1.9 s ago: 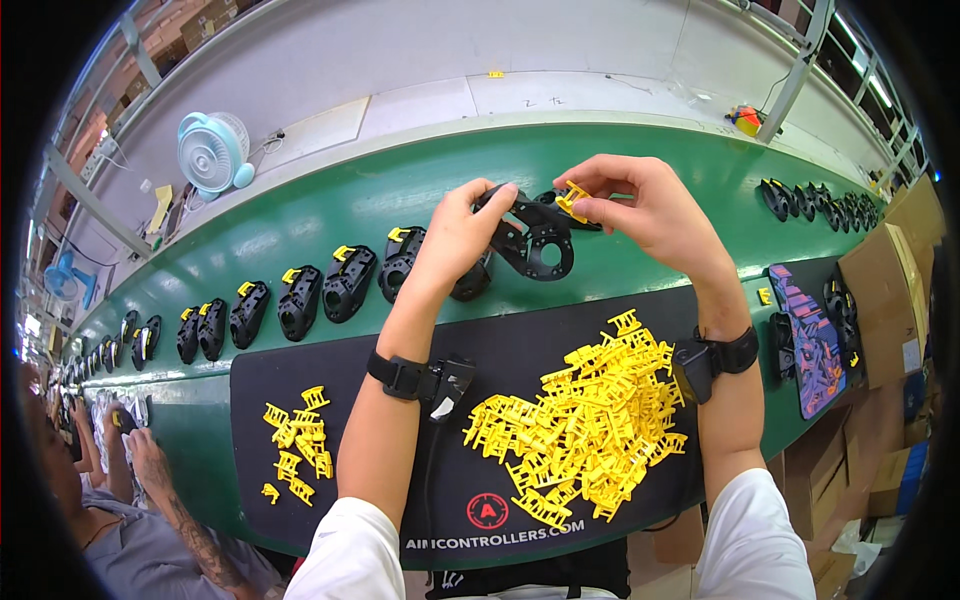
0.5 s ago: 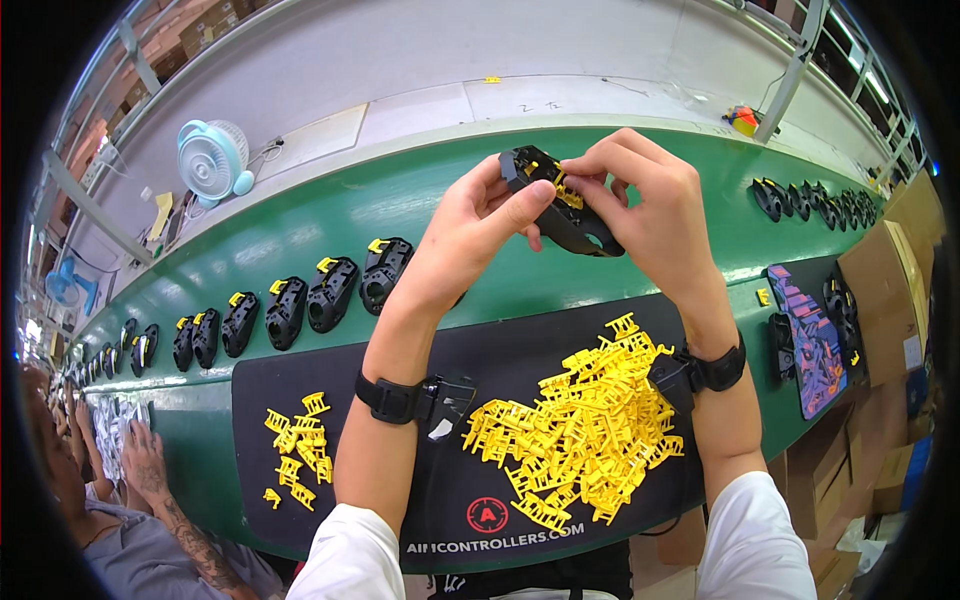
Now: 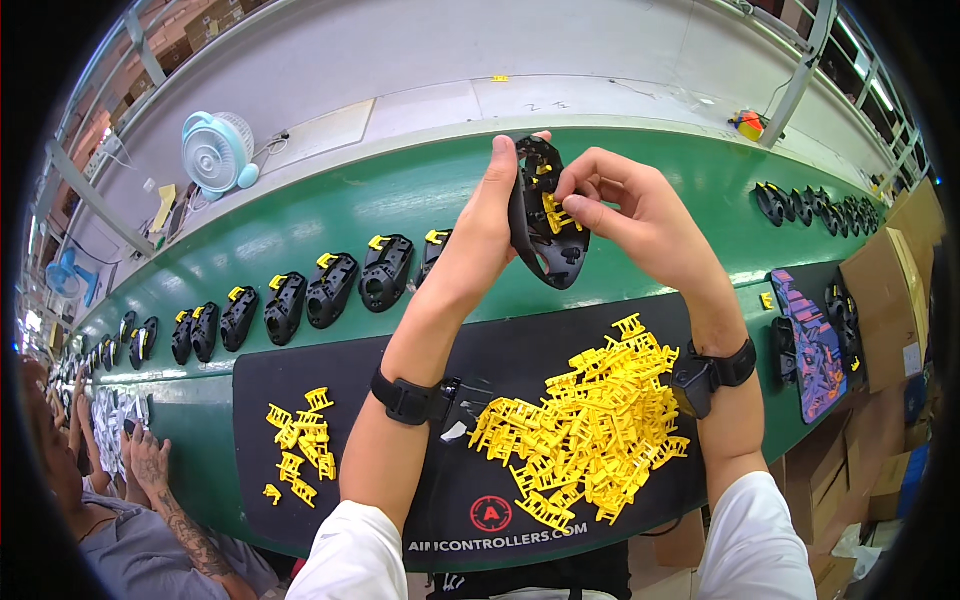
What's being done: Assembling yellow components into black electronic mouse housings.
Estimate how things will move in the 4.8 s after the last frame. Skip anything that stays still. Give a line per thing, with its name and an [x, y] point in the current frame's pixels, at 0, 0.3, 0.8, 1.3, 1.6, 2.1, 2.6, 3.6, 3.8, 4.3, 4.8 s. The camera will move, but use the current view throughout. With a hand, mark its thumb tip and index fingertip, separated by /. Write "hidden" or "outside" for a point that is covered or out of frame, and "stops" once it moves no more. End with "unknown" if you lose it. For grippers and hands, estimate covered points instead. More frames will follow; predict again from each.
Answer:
black mouse housing: [546, 213] [540, 218] [519, 221] [498, 232] [498, 252] hidden hidden hidden hidden hidden [420, 280]
yellow plastic clip: [557, 213] [546, 217] [531, 239] hidden hidden hidden hidden hidden hidden hidden hidden
black mouse housing: [535, 216] [535, 216] [535, 216] [535, 216] [535, 216] [535, 216] [541, 243] [574, 176] [573, 177] [592, 180] [561, 183]
yellow plastic clip: hidden hidden hidden hidden hidden [551, 282] [562, 205] [595, 162] [592, 162] [590, 164] [577, 184]
left hand: [496, 133]/[552, 143] [497, 132]/[557, 154] [474, 152]/[534, 195] [503, 191]/[500, 208] [520, 248]/[474, 225] [514, 259]/[521, 221] [526, 260]/[531, 213] [541, 177]/[572, 146] [546, 185]/[570, 144] [580, 204]/[577, 149] [515, 158]/[554, 122]
right hand: [569, 205]/[568, 197] [551, 224]/[558, 212] [543, 282]/[543, 236] [553, 296]/[556, 262] [574, 368]/[572, 356] [566, 278]/[571, 271] [581, 215]/[573, 196] [618, 161]/[614, 149] [614, 154]/[611, 144] [608, 159]/[611, 149] [608, 172]/[602, 160]

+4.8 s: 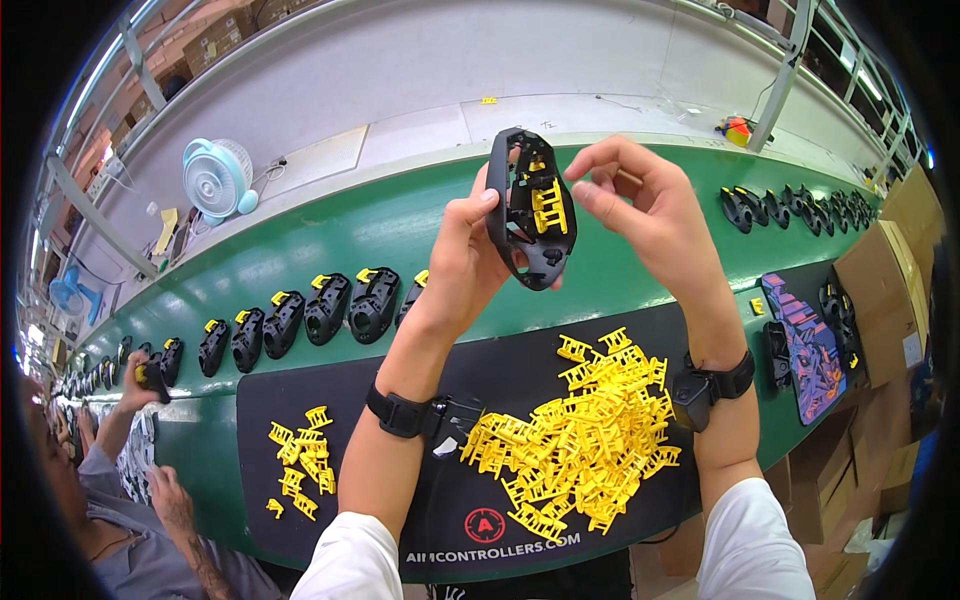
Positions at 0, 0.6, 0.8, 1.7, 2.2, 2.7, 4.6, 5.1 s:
black mouse housing: [530, 208] [521, 215] [523, 216] [520, 227] [507, 214] [498, 221] [443, 285] [443, 285]
yellow plastic clip: [549, 207] [535, 220] [534, 223] [538, 233] [535, 221] [522, 235] hidden hidden
left hand: [487, 187]/[528, 148] [487, 182]/[536, 162] [484, 183]/[538, 164] [489, 187]/[548, 181] [466, 171]/[539, 166] [467, 175]/[545, 197] outside outside
right hand: [576, 194]/[571, 183] [547, 228]/[553, 221] [546, 232]/[550, 224] [547, 250]/[563, 240] [544, 225]/[546, 204] [538, 276]/[534, 235] outside outside

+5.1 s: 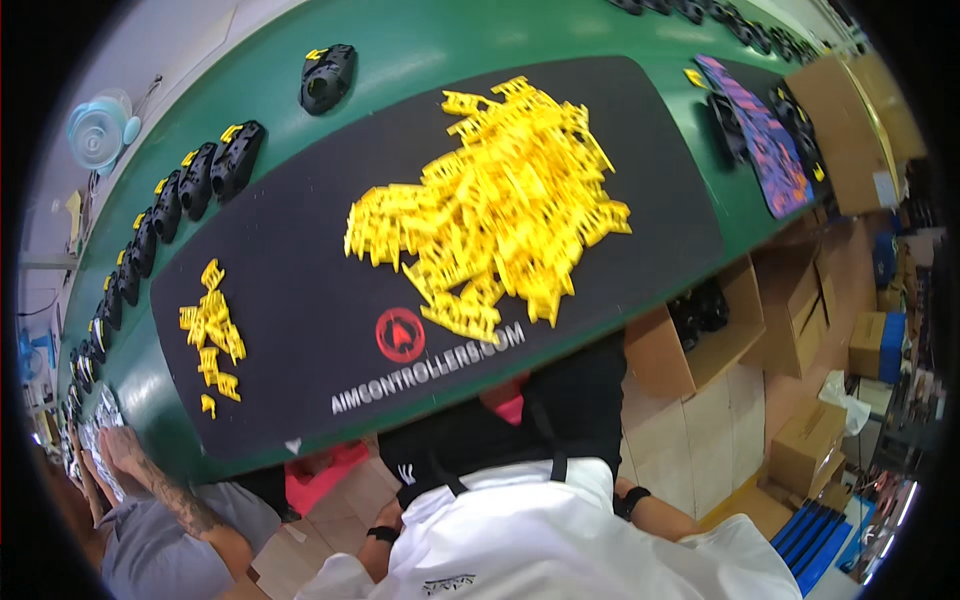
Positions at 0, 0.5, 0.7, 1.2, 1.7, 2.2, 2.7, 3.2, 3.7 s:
yellow plastic clip: hidden hidden hidden hidden [526, 93] [606, 16] outside outside outside
left hand: [418, 487]/[421, 489] [408, 508]/[411, 508] [406, 494]/[410, 492] [404, 488]/[414, 462] unknown
right hand: [591, 469]/[583, 475] [592, 450]/[587, 453] [613, 421]/[609, 422] [677, 262]/[682, 280] [537, 93]/[529, 81] [609, 14]/[617, 17] outside outside outside

